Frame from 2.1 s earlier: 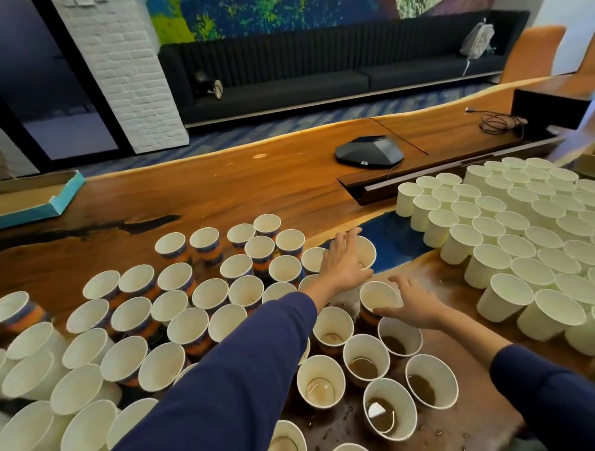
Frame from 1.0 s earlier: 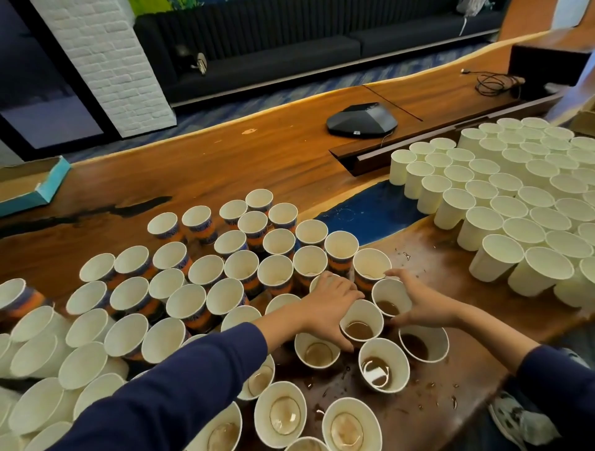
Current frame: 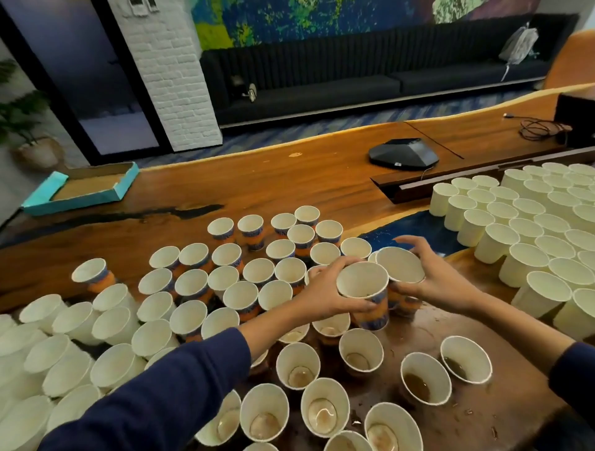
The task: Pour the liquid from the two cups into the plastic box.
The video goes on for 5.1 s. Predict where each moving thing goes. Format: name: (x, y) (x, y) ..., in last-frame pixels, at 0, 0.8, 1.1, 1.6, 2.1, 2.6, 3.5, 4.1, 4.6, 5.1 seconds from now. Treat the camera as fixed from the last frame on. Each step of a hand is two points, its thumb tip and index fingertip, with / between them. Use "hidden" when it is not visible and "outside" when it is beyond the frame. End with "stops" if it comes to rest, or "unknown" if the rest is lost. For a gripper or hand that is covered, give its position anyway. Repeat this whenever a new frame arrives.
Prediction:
blue and orange paper cup: (365, 294) outside outside outside outside outside outside outside (5, 334) (260, 292)
blue and orange paper cup: (402, 278) outside outside outside outside outside outside outside (86, 298) (338, 267)
left hand: (382, 305)/(365, 258) outside outside outside outside outside outside outside (4, 330)/outside (275, 296)/(255, 251)
right hand: (384, 286)/(393, 236) outside outside outside outside outside outside outside (51, 308)/(90, 251) (321, 271)/(325, 232)

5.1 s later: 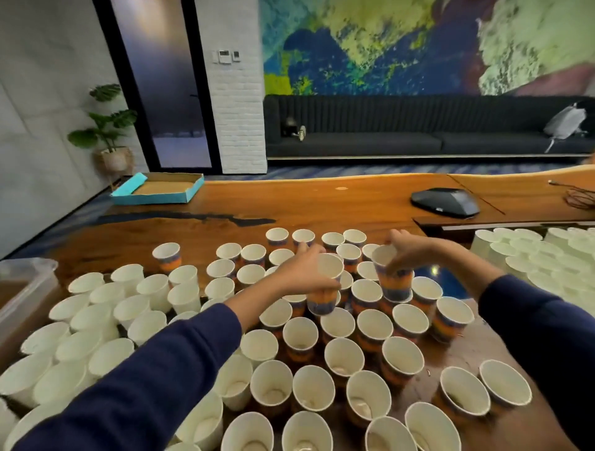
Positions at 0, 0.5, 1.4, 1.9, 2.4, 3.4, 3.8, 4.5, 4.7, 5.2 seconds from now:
blue and orange paper cup: (324, 283) (423, 335) (443, 340) (438, 346) (438, 346) (438, 346) hidden hidden hidden hidden
blue and orange paper cup: (394, 272) (467, 313) (470, 339) (474, 347) (474, 347) (474, 347) hidden hidden hidden hidden
blue and orange paper cup: (463, 392) (463, 392) (463, 392) (465, 393) (463, 397) (388, 307) (239, 282) outside outside outside
blue and orange paper cup: (503, 384) (503, 384) (503, 384) (503, 384) (504, 389) (425, 294) (267, 266) (30, 270) outside outside
left hand: (343, 282)/(326, 247) (442, 341)/(431, 299) (471, 360)/(450, 312) (471, 409)/(478, 351) (460, 411)/(470, 366) (399, 315)/(380, 265) (246, 286)/(228, 247) outside outside outside
right hand: (380, 273)/(384, 243) (471, 327)/(455, 282) (460, 352)/(474, 317) (508, 379)/(502, 364) (496, 432)/(484, 382) (419, 321)/(406, 279) (255, 286)/(262, 258) (34, 296)/(48, 261) outside/(22, 263) outside/(6, 262)

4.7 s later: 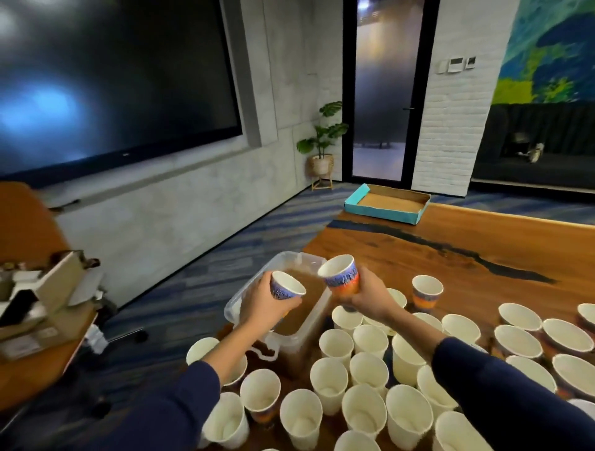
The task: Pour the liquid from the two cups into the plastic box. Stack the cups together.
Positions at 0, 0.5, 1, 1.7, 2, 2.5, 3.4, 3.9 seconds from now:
blue and orange paper cup: (283, 293) (251, 298) (248, 298) (251, 293) (247, 284) (255, 282) (331, 318) (501, 398)
blue and orange paper cup: (341, 280) (316, 284) (322, 287) (306, 286) (309, 277) (312, 277) (369, 253) (550, 388)
left hand: (301, 296)/(277, 274) (271, 308)/(260, 272) (260, 308)/(270, 274) (257, 295)/(273, 280) (246, 290)/(267, 271) (247, 305)/(267, 281) (353, 324)/(327, 293) (572, 430)/(499, 347)
right hand: (330, 300)/(343, 271) (312, 299)/(326, 264) (317, 299)/(324, 264) (309, 287)/(292, 261) (318, 282)/(297, 253) (334, 306)/(305, 276) (345, 271)/(377, 236) (560, 403)/(551, 313)

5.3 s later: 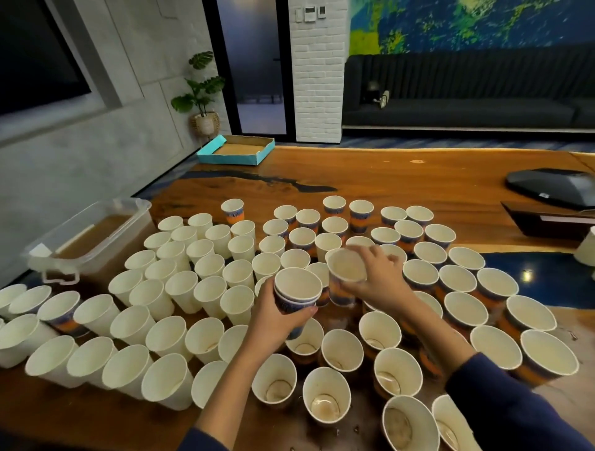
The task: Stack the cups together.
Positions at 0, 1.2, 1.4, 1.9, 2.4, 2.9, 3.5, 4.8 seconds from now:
blue and orange paper cup: (295, 309) (316, 309) (314, 309) (339, 307) (331, 313) (325, 315) (333, 318) (340, 325)
blue and orange paper cup: (345, 276) (320, 282) (318, 281) hidden hidden hidden hidden hidden
blue and orange paper cup: hidden (376, 296) (372, 282) (351, 272) (337, 280) (331, 281) hidden hidden
blue and orange paper cup: (379, 334) (379, 334) (379, 334) (379, 334) (376, 334) (385, 269) (342, 280) hidden
blue and orange paper cup: (397, 375) (397, 375) (397, 375) (397, 375) (397, 375) (397, 375) (397, 375) (351, 284)
left hand: (316, 309)/(287, 274) (335, 308)/(305, 271) (334, 307)/(304, 270) (359, 310)/(334, 269) (353, 311)/(323, 269) (347, 313)/(316, 273) (356, 316)/(325, 273) (363, 325)/(334, 280)
right hand: (334, 275)/(347, 240) (356, 300)/(380, 267) (357, 279)/(374, 251) (354, 277)/(350, 229) (364, 350)/(365, 304) (368, 265)/(382, 230) (372, 298)/(378, 264) (392, 277)/(393, 230)

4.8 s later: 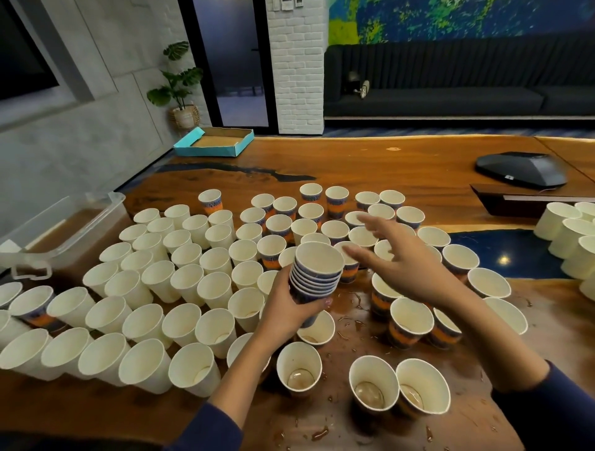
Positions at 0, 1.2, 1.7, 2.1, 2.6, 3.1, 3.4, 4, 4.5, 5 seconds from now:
blue and orange paper cup: (308, 300) (326, 308) (326, 309) (324, 308) (331, 303) (329, 303) (325, 304) (327, 297) (323, 273) (334, 273)
blue and orange paper cup: (374, 385) (348, 265) (341, 268) (339, 268) hidden hidden hidden hidden hidden hidden
blue and orange paper cup: (422, 388) (422, 388) (416, 388) (408, 299) (352, 262) (348, 258) (344, 258) hidden hidden hidden
blue and orange paper cup: (409, 323) (409, 323) (409, 323) (409, 323) (409, 323) (404, 316) (401, 291) (348, 249) (343, 225) (354, 228)
blue and orange paper cup: (385, 292) (385, 292) (385, 292) (385, 292) (385, 292) (385, 292) (385, 292) (385, 292) (385, 287) (385, 175)
left hand: (330, 299)/(302, 259) (348, 312)/(326, 267) (349, 309)/(322, 265) (346, 308)/(321, 264) (356, 308)/(332, 263) (352, 306)/(326, 261) (346, 307)/(323, 260) (349, 297)/(325, 256) (343, 272)/(319, 237) (354, 270)/(332, 238)
right hand: (346, 247)/(351, 206) (359, 246)/(362, 201) (398, 403)/(382, 339) (388, 309)/(400, 266) (373, 230)/(373, 187) (383, 329)/(400, 281) (385, 291)/(402, 257) (373, 210)/(382, 177) (374, 293)/(381, 258) (376, 169)/(382, 143)

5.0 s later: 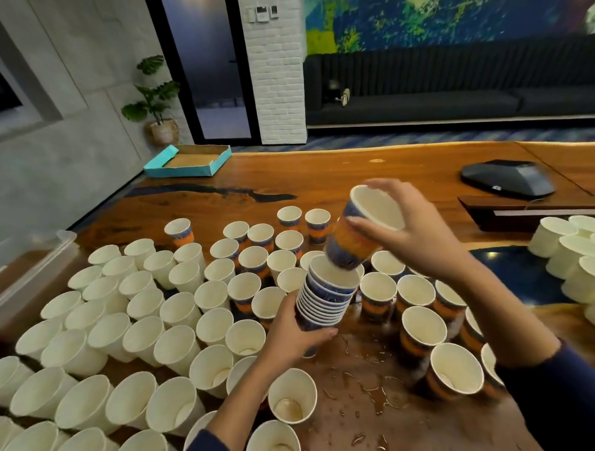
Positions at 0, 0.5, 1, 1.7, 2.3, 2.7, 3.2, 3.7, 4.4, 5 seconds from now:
blue and orange paper cup: (312, 328) (306, 324) (304, 324) (300, 324) (283, 324) (284, 324) (292, 318) (291, 317) (289, 317) (264, 313)
blue and orange paper cup: (363, 227) (325, 268) (323, 269) hidden hidden hidden hidden hidden hidden hidden
blue and orange paper cup: (377, 296) (373, 294) (372, 281) (317, 263) (295, 262) (297, 262) hidden hidden hidden hidden
blue and orange paper cup: hidden hidden hidden (335, 300) (321, 292) (331, 254) (304, 255) (304, 256) (301, 255) hidden
blue and orange paper cup: (347, 275) (347, 275) (347, 275) (347, 275) (347, 275) (347, 275) (347, 275) (342, 276) (310, 194) (263, 247)
left hand: (336, 325)/(310, 284) (329, 319)/(304, 280) (325, 319)/(301, 282) (321, 318)/(295, 282) (305, 318)/(272, 281) (304, 317)/(273, 281) (312, 312)/(284, 278) (311, 310)/(282, 276) (308, 309)/(278, 279) (281, 303)/(250, 275)
right hand: (350, 221)/(357, 180) (352, 283)/(369, 251) (356, 273)/(373, 240) (340, 205)/(340, 199) (306, 300)/(318, 270) (312, 252)/(321, 227) (306, 204)/(308, 182) (327, 276)/(343, 249) (312, 179)/(322, 156) (289, 285)/(296, 255)

